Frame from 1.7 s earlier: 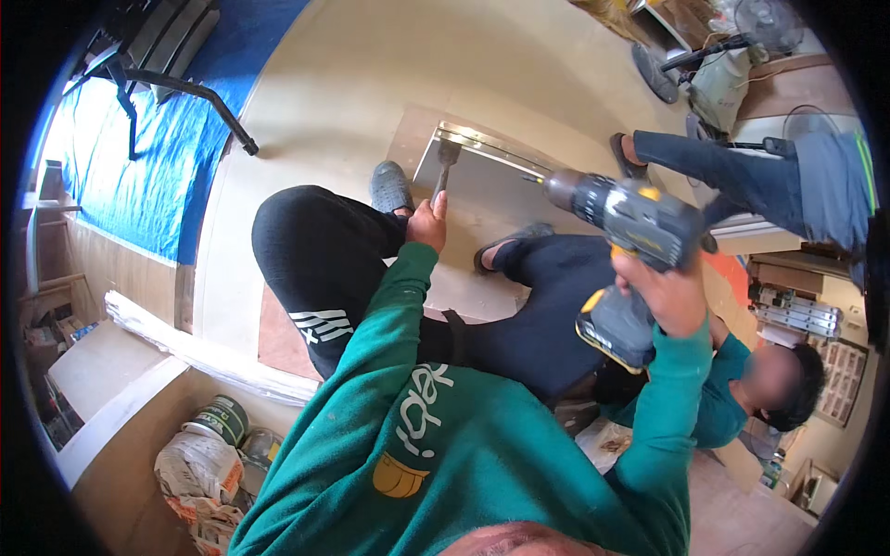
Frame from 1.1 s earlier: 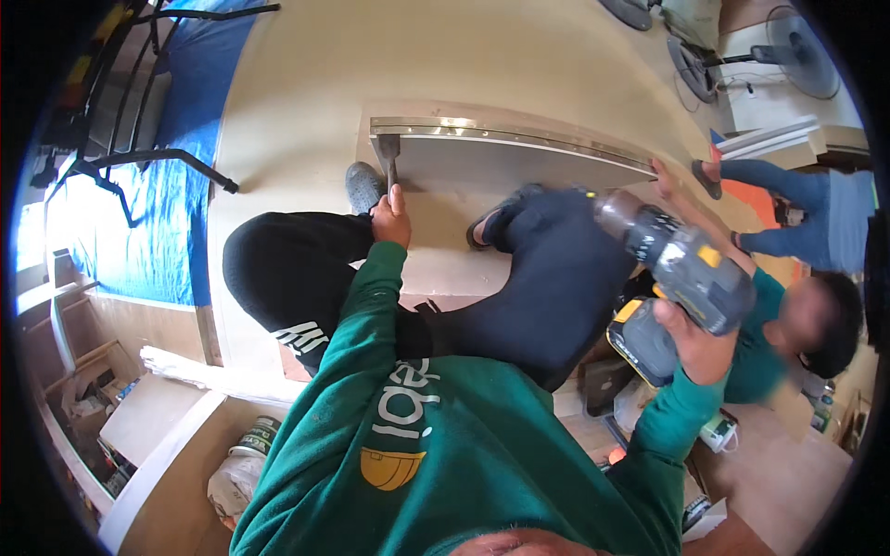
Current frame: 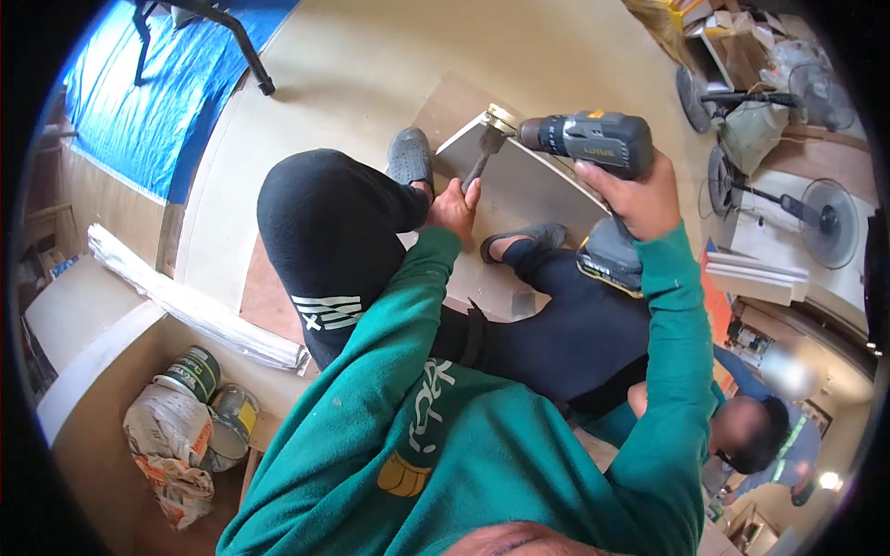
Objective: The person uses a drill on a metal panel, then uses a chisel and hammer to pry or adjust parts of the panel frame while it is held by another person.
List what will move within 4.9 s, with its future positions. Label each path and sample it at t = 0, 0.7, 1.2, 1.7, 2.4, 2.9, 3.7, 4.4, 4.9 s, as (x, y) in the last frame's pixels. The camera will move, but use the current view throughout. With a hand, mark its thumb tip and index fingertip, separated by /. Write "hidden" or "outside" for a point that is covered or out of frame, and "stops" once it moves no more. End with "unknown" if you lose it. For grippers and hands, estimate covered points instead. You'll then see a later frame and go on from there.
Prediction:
gray and yellow cordless drill: (601, 147) (583, 128) (581, 126) (573, 125) (576, 132) (572, 135) (557, 113) (562, 116) (559, 108)
right hand: (582, 170)/(594, 143) (567, 148)/(573, 133) (570, 152)/(573, 138) (563, 148)/(569, 126) (565, 157)/(569, 135) (563, 159)/(570, 138) (556, 142)/(558, 117) (560, 151)/(554, 130) (556, 142)/(548, 121)

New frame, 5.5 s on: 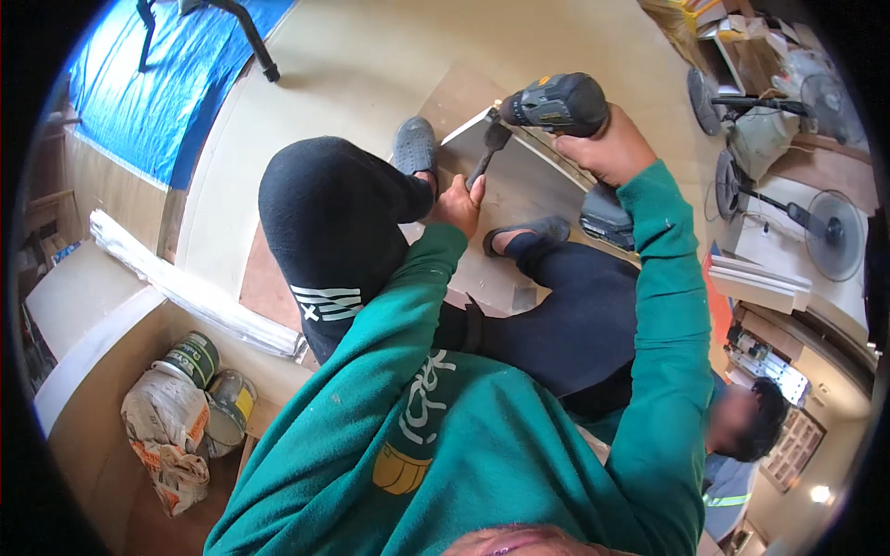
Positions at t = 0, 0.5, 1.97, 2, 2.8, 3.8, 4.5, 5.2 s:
gray and yellow cordless drill: (565, 108) (725, 399) hidden hidden hidden hidden hidden hidden
wide-blade metal chisel: (485, 160) (474, 154) (476, 148) (482, 152) (474, 152) (461, 157) (450, 160) (470, 164)
left hand: (481, 180)/(464, 188) (473, 174)/(459, 181) (477, 162)/(471, 180) (478, 163)/(468, 180) (459, 92)/(466, 99) (448, 141)/(458, 99) (443, 132)/(452, 108) (470, 88)/(464, 92)
right hand: (559, 142)/(554, 123) (692, 421)/(727, 392) (475, 200)/(493, 185) (473, 194)/(490, 180) (459, 175)/(463, 183) (450, 177)/(457, 180) (434, 178)/(442, 179) (452, 184)/(449, 191)

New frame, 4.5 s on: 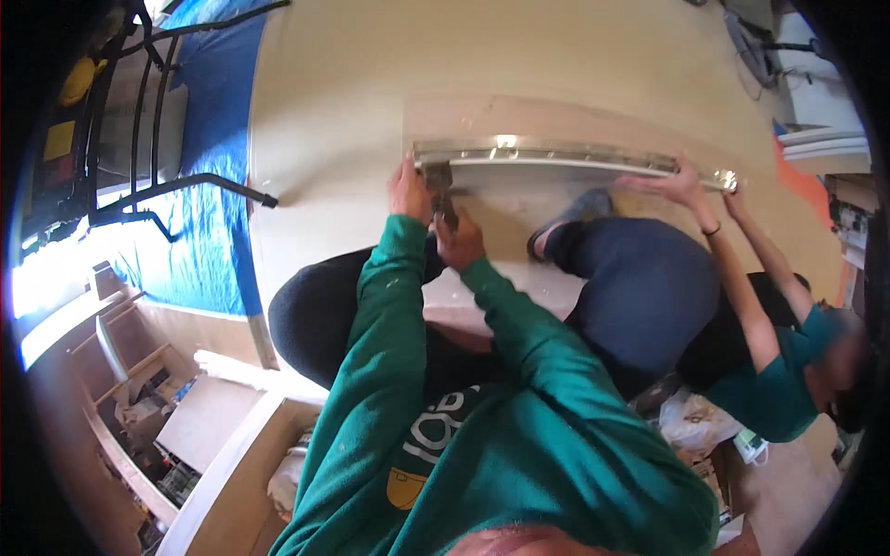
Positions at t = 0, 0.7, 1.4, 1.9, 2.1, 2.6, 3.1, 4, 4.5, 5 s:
wide-blade metal chisel: (444, 200) (448, 206) (454, 230) (522, 237) (545, 243) (586, 251) (700, 254) (718, 277) (735, 282) (720, 265)
gray panel with long metal hinge: (563, 165) (570, 161) (567, 159) (570, 160) (569, 157) (591, 159) (624, 164) (630, 179) (646, 172) (642, 165)
left hand: (421, 179)/(415, 154) (401, 141)/(408, 139) (408, 136)/(408, 137) (398, 149)/(399, 146) (391, 158)/(400, 150) (451, 171)/(434, 153) (590, 174)/(548, 148) (682, 166)/(663, 134) (693, 174)/(662, 133) (677, 183)/(627, 153)
right hand: (437, 226)/(447, 221) (439, 237)/(448, 238) (448, 266)/(456, 261) (500, 291)/(504, 281) (523, 292)/(533, 284) (552, 304)/(558, 295) (666, 306)/(675, 280) (707, 311)/(699, 282) (724, 318)/(720, 283) (711, 309)/(706, 275)

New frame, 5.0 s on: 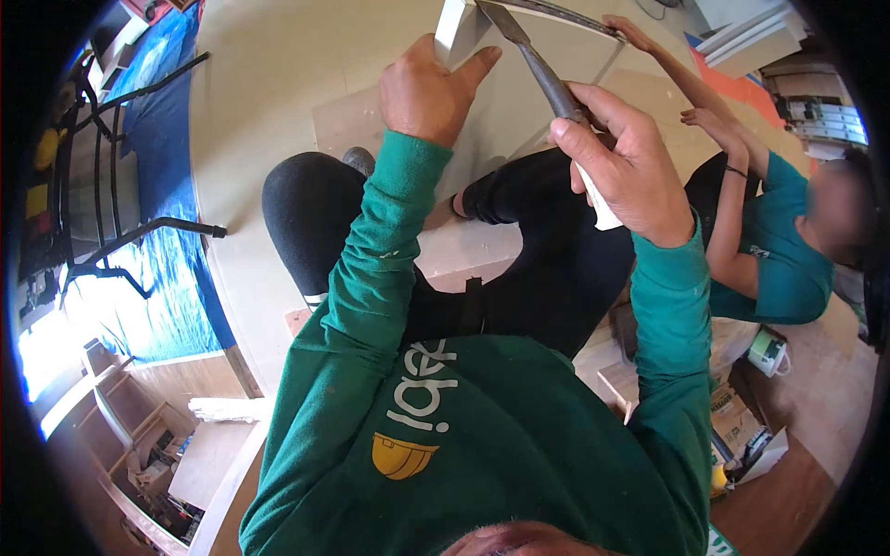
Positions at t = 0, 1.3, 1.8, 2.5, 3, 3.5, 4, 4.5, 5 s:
wide-blade metal chisel: (551, 86) (383, 162) (389, 171) (390, 175) (390, 175) (457, 154) (509, 121) (492, 129) (448, 157)
gray panel with long metal hinge: (517, 86) (474, 115) (465, 122) (468, 126) (471, 122) (481, 114) (480, 121) (488, 114) (488, 117)
left hand: (498, 55)/(450, 57) (381, 146)/(369, 136) (384, 163)/(370, 153) (385, 167)/(372, 157) (377, 162)/(368, 150) (349, 128)/(352, 134) (342, 122)/(344, 122) (340, 123)/(343, 129) (347, 131)/(351, 137)
right hand: (560, 127)/(553, 110) (387, 186)/(394, 169) (384, 188)/(395, 185) (388, 191)/(396, 188) (389, 198)/(406, 194) (456, 180)/(469, 179) (502, 141)/(513, 145) (492, 152)/(505, 150) (453, 181)/(466, 176)

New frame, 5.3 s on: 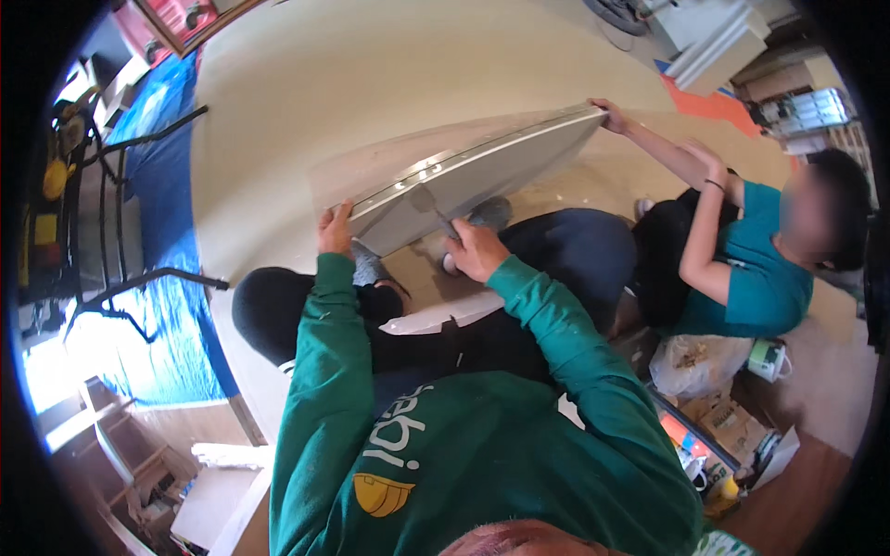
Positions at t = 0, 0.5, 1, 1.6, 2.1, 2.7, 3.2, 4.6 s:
wide-blade metal chisel: (441, 220) (440, 223) (463, 207) (447, 216) (437, 219) (427, 219) (426, 228) (427, 218)
left hand: (345, 203)/(345, 203) (342, 198)/(341, 198) (376, 208)/(355, 197) (377, 206)/(361, 194) (379, 206)/(365, 201) (377, 200)/(364, 199) (377, 204)/(366, 199) (365, 195)/(363, 196)
right hand: (447, 242)/(458, 236) (447, 247)/(456, 237) (464, 231)/(477, 224) (452, 236)/(463, 229) (436, 243)/(450, 239) (424, 239)/(432, 235) (429, 255)/(438, 245) (439, 240)/(453, 237)

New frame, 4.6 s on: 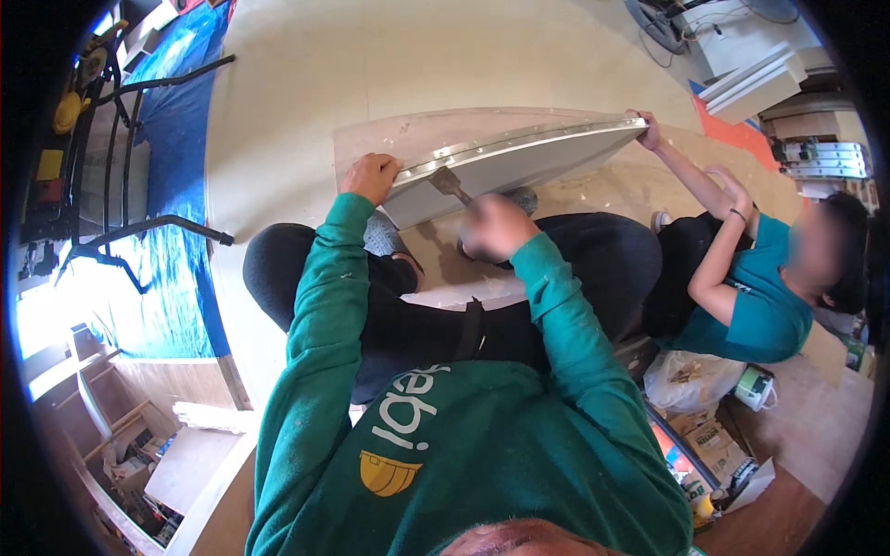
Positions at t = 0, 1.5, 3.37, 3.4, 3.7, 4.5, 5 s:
wide-blade metal chisel: (462, 196) (431, 202) (512, 183) (515, 181) (535, 176) stops
gray panel with long metal hinge: (512, 161) (516, 158) (524, 159) (525, 160) (531, 161) stops
left hand: (400, 164)/(396, 165) (399, 162)/(395, 163) (434, 165)/(403, 160) (437, 166)/(406, 159) (452, 162)/(423, 153) stops
right hand: (472, 220)/(484, 220) (417, 218)/(428, 218) (505, 196)/(507, 206) (509, 195)/(510, 205) (527, 186)/(528, 198) (524, 185)/(532, 192) (518, 183)/(519, 192)

